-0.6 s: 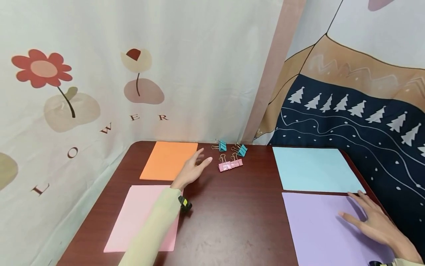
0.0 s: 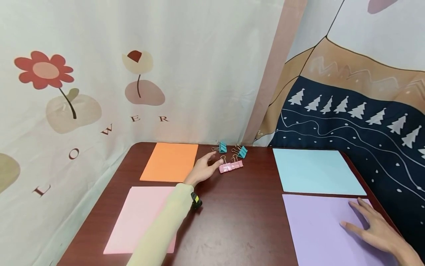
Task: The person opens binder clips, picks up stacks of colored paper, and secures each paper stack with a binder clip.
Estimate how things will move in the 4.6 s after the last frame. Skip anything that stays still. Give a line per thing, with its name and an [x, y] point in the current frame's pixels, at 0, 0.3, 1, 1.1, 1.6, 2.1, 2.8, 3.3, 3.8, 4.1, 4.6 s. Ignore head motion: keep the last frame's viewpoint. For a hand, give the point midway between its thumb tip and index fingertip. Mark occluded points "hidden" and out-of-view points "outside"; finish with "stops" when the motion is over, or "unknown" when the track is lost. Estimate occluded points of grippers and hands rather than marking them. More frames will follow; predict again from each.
purple paper stack: [332, 231] [332, 231] [332, 231] [332, 231] [332, 231] [332, 231] [336, 230] [337, 229] [337, 227] [340, 226] [332, 211]
right hand: [343, 212] [343, 213] [344, 210] [344, 211] [360, 221] [364, 226] [368, 226] [376, 221] [372, 210] [374, 203] [365, 192]

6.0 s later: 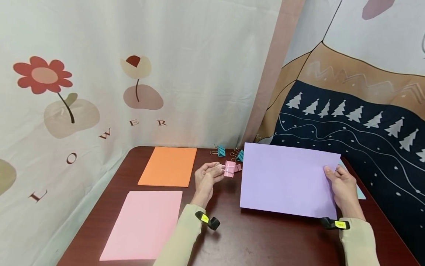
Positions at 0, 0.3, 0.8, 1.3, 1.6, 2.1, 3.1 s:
pink binder clip: [229, 169] [229, 169] [231, 170] [232, 170] [233, 170] [236, 171] [259, 183]
purple paper stack: [290, 180] [286, 180] [281, 181] [277, 180] [277, 180] [280, 181] [308, 193]
left hand: [215, 165] [215, 165] [216, 166] [218, 167] [220, 167] [222, 168] [246, 182]
right hand: [321, 167] [317, 166] [311, 167] [307, 166] [306, 166] [308, 167] [339, 176]

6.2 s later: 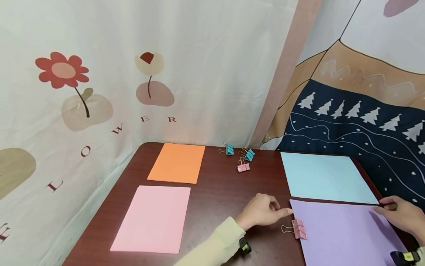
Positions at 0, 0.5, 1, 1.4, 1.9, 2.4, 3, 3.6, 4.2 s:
left hand: [279, 214] [264, 185] [248, 169] [241, 162] [238, 159] [239, 163] [238, 164] [237, 164] [234, 163]

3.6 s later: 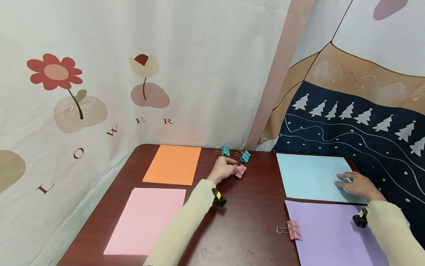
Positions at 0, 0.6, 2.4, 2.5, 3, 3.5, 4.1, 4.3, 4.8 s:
pink binder clip: [240, 171] [238, 170] [242, 170] [242, 170] [245, 169] [248, 168] stops
light blue paper stack: [318, 177] [318, 177] [318, 175] [319, 174] [323, 171] [323, 169] [317, 168] [315, 168] [308, 172]
right hand: [333, 179] [337, 179] [355, 174] [355, 173] [355, 173] [354, 170] [347, 170] [344, 171] [337, 173]

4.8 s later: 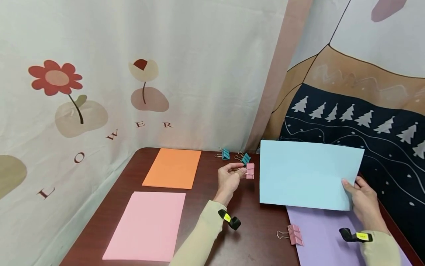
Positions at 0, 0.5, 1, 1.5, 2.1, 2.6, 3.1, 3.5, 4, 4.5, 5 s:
pink binder clip: [250, 171] [251, 172] [250, 173] [251, 172] [257, 171] [267, 170] [276, 171] [280, 173] stops
light blue paper stack: [309, 175] [304, 176] [299, 176] [297, 176] [302, 173] [313, 173] [320, 175] [323, 178] stops
left hand: [240, 167] [241, 169] [241, 169] [242, 168] [247, 168] [257, 169] [265, 169] [271, 173] [274, 172] [275, 172] [272, 163]
right hand: [338, 176] [332, 176] [326, 176] [326, 175] [332, 172] [348, 170] [355, 174] [360, 177] [359, 181] [357, 182] [353, 176]

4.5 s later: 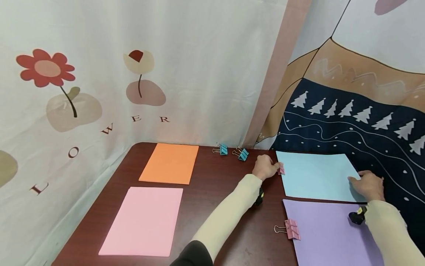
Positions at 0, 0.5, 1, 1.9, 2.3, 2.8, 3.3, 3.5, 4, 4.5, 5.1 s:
left hand: [273, 167] [270, 159] [261, 154] [220, 147] [197, 147] [173, 147] [162, 154] [162, 156] [160, 158] stops
right hand: [354, 177] [350, 172] [332, 158] [290, 154] [275, 154] [258, 154] [247, 153] [244, 151] [238, 149] [233, 149] [235, 151]

